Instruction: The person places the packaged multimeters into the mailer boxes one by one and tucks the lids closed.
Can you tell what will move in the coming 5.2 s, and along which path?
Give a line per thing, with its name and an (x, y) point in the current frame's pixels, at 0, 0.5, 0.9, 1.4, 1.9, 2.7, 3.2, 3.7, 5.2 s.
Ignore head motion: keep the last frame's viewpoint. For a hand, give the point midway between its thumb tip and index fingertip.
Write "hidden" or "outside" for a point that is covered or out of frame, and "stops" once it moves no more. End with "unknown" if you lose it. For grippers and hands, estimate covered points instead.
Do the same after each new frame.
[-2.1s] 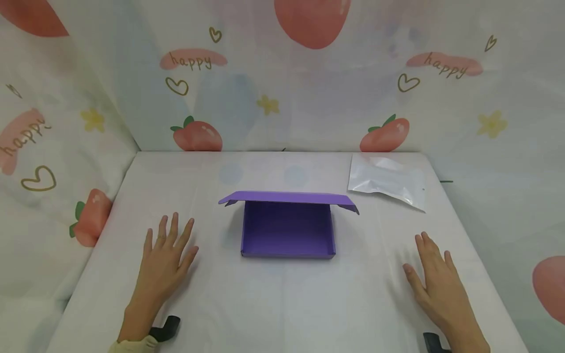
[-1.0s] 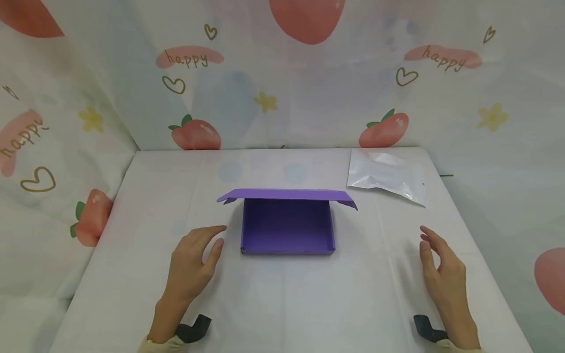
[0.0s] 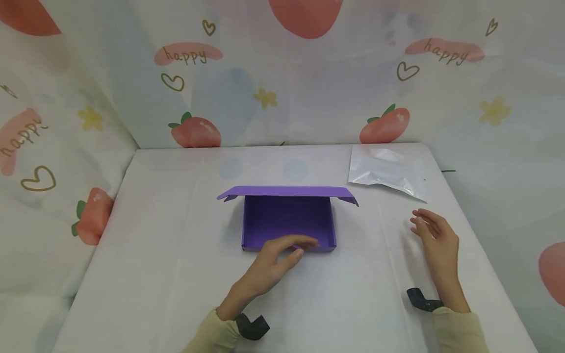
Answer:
multimeter in a white and clear pouch: (387, 171) (387, 171) (387, 171) (387, 171) (386, 167) (390, 182) (393, 194) (393, 204) (404, 231)
left hand: (319, 247) (354, 251) (367, 249) (380, 235) (383, 220) (375, 203) unknown
right hand: (426, 214) (419, 204) (420, 194) (416, 192) (415, 191) (422, 207) (426, 222) (433, 228) (445, 255)

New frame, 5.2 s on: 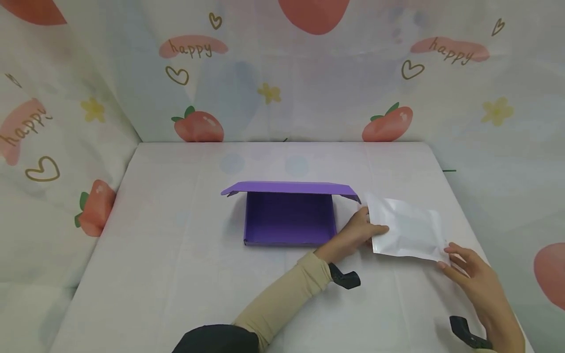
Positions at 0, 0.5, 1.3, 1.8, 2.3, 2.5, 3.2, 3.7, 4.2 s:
multimeter in a white and clear pouch: (407, 228) (408, 242) (391, 247) (364, 252) (346, 245) (340, 239) (319, 232) (308, 235) (298, 239)
left hand: (395, 222) (396, 233) (371, 236) (341, 241) (315, 238) (305, 237) (281, 227) (272, 230) (258, 236)
right hand: (446, 254) (457, 255) (439, 257) (418, 259) (399, 251) (395, 246) (381, 239) (372, 242) (362, 243)

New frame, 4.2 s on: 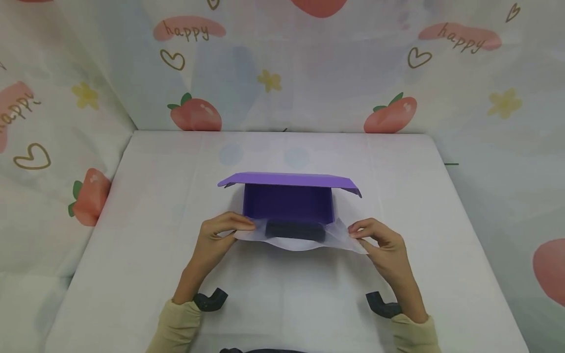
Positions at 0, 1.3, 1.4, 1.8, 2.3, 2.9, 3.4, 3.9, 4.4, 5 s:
multimeter in a white and clear pouch: (297, 233) (291, 233) (290, 232) (290, 232) (290, 231) (290, 230) (290, 228) (289, 225) stops
left hand: (256, 230) (255, 230) (253, 232) (261, 238) (267, 242) (270, 243) (270, 242) (270, 241) (270, 238) (295, 233)
right hand: (362, 238) (350, 235) (350, 235) (350, 235) (352, 244) (340, 249) stops

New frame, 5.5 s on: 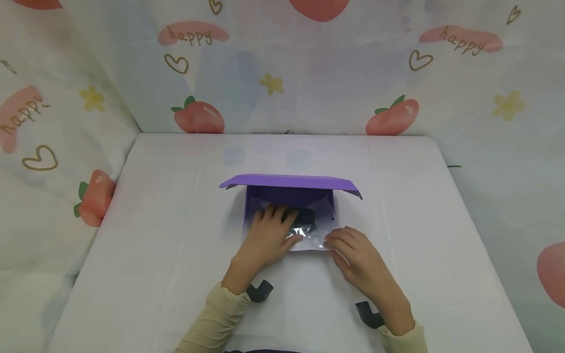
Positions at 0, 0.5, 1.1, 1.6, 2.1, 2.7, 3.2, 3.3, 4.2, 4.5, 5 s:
purple mailer box: (290, 209) (290, 209) (290, 209) (290, 209) (290, 209) (290, 209) (291, 208) (291, 207) (299, 193) stops
multimeter in a white and clear pouch: (291, 224) (292, 223) (291, 220) (291, 216) (291, 214) (290, 215) (290, 215) (290, 215) (298, 197) (299, 195) (298, 190)
left hand: (310, 224) (309, 224) (309, 221) (308, 217) (299, 214) (263, 215) (258, 213) (259, 211) (268, 200) stops
right hand: (338, 248) (328, 247) (321, 238) (319, 234) (321, 230) (347, 219) (345, 220) (345, 218) (349, 205) stops

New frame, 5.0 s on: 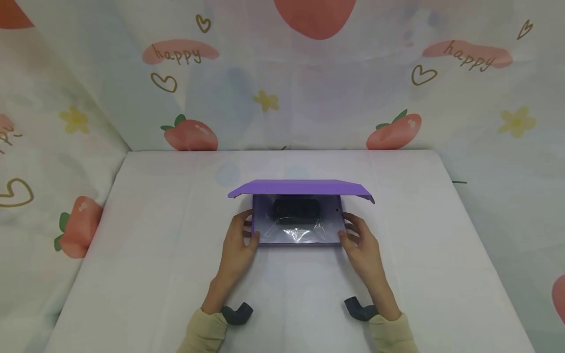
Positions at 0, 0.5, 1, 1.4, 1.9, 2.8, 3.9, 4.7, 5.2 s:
purple mailer box: (298, 214) (297, 214) (297, 211) (297, 205) (297, 205) (296, 200) stops
left hand: (266, 222) (252, 205) (249, 191) (251, 186) (257, 185) (260, 172) stops
right hand: (351, 223) (351, 222) (351, 222) (350, 222) (350, 222) (351, 221) (302, 212) (289, 214) (267, 219)

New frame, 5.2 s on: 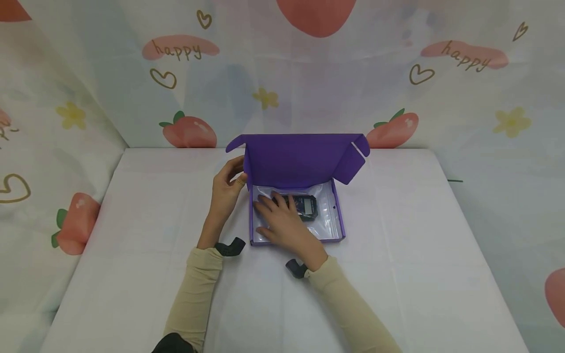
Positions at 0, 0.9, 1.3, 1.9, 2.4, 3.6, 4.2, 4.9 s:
right hand: (266, 216) (267, 218) (266, 208) (268, 205) (290, 198) (304, 198) (308, 203) (307, 203)

